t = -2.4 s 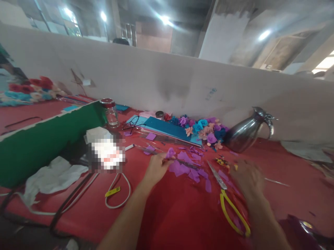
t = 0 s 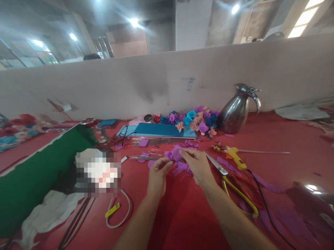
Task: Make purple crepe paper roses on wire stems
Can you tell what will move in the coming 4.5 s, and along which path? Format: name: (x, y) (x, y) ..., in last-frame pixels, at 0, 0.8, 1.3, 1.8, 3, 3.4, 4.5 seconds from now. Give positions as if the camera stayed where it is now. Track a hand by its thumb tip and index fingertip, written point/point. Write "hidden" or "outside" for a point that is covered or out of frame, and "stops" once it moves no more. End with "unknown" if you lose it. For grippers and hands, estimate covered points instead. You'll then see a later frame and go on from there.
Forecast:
purple crepe paper rose: (176, 153) (174, 155) (174, 155) (172, 155) stops
right hand: (179, 151)/(175, 150) (175, 153)/(171, 153) (174, 153)/(171, 154) (175, 152)/(170, 155) (169, 161)/(168, 155) (174, 159)/(171, 157) (169, 162)/(168, 161)

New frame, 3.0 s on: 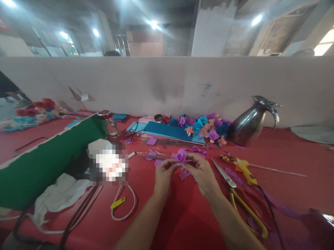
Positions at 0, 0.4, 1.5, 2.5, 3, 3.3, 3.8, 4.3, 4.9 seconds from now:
purple crepe paper rose: (181, 156) (180, 157) (181, 157) (181, 156) (181, 157) (182, 156) (185, 157) (183, 159) (186, 163)
right hand: (181, 162)/(180, 157) (186, 161)/(183, 159) (180, 164)/(178, 162) (182, 161)/(183, 161) (181, 163)/(181, 160) (179, 163)/(178, 160) (181, 162)/(180, 158) (180, 165)/(179, 160) (188, 159)/(186, 155)

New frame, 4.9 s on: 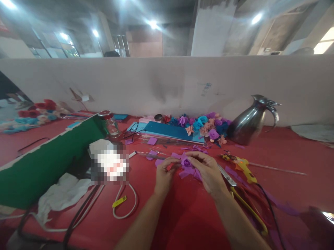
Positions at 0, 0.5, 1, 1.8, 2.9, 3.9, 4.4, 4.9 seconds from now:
yellow hot glue gun: (243, 165) (243, 165) (243, 165) (243, 165) (243, 165) (243, 165) (242, 166) (224, 162)
purple crepe paper rose: (186, 162) (180, 154) (181, 154) (212, 138) (174, 154) (168, 149) (164, 147) (168, 148)
left hand: (180, 166)/(181, 163) (178, 161)/(176, 159) (179, 161)/(179, 158) (178, 160)/(178, 160) (179, 162)/(179, 158) (173, 158)/(173, 157) (167, 156)/(165, 155) (169, 158)/(167, 155)
right hand: (188, 158)/(186, 154) (178, 163)/(176, 160) (180, 163)/(175, 161) (204, 146)/(200, 146) (177, 166)/(172, 164) (175, 172)/(167, 167) (240, 162)/(241, 166) unknown

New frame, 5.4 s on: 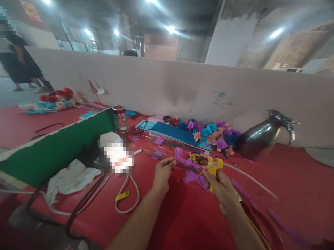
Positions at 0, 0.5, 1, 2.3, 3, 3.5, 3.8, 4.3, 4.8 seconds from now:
yellow hot glue gun: (211, 165) (208, 167) (204, 167) (205, 167) (205, 167) (223, 164) (252, 175) (258, 186) (258, 186)
purple crepe paper rose: (178, 153) (182, 154) (182, 155) (182, 155) (182, 155) (182, 154) (183, 153) (188, 156) (189, 157)
left hand: (178, 162)/(176, 159) (180, 163)/(178, 161) (180, 164)/(179, 160) (180, 164)/(179, 161) (180, 164)/(179, 160) (180, 163)/(179, 160) (182, 163)/(179, 160) (188, 165)/(184, 162) (190, 169)/(186, 166)
right hand: (203, 170)/(204, 173) (200, 173)/(199, 168) (200, 174)/(199, 169) (200, 173)/(201, 169) (199, 172)/(200, 169) (215, 168)/(215, 170) (242, 174)/(242, 178) (197, 162)/(193, 161) (190, 163)/(188, 163)

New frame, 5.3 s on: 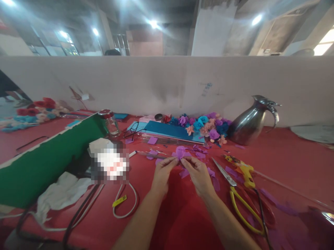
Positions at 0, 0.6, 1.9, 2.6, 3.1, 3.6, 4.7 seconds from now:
purple crepe paper rose: (181, 152) (180, 153) (181, 161) (177, 157) (177, 157) (176, 152) (185, 162)
left hand: (179, 161)/(180, 159) (180, 160)/(181, 159) (182, 163)/(184, 161) (177, 159)/(179, 157) (177, 159)/(179, 158) (176, 158)/(176, 157) (184, 165)/(186, 163)

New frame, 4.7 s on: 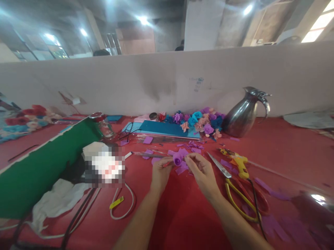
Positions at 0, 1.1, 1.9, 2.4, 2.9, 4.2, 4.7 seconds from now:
yellow hot glue gun: (240, 162) (240, 162) (240, 162) (240, 162) (240, 162) (240, 162) (243, 156)
purple crepe paper rose: (178, 159) (150, 145) (135, 150) (147, 153) (146, 154) (164, 156) (164, 160)
purple crepe paper petal: (155, 161) (155, 161) (155, 161) (158, 161) (160, 160) (170, 161) (168, 167)
left hand: (178, 162)/(179, 160) (154, 152)/(154, 152) (140, 152)/(140, 151) (153, 161)/(153, 156) (153, 156)/(153, 156) (174, 164)/(171, 163) (173, 169)/(171, 170)
right hand: (187, 159)/(184, 163) (198, 162)/(197, 167) (160, 166)/(159, 168) (163, 161)/(158, 163) (163, 156)/(162, 158) (260, 166)/(258, 167) (237, 160)/(244, 167)

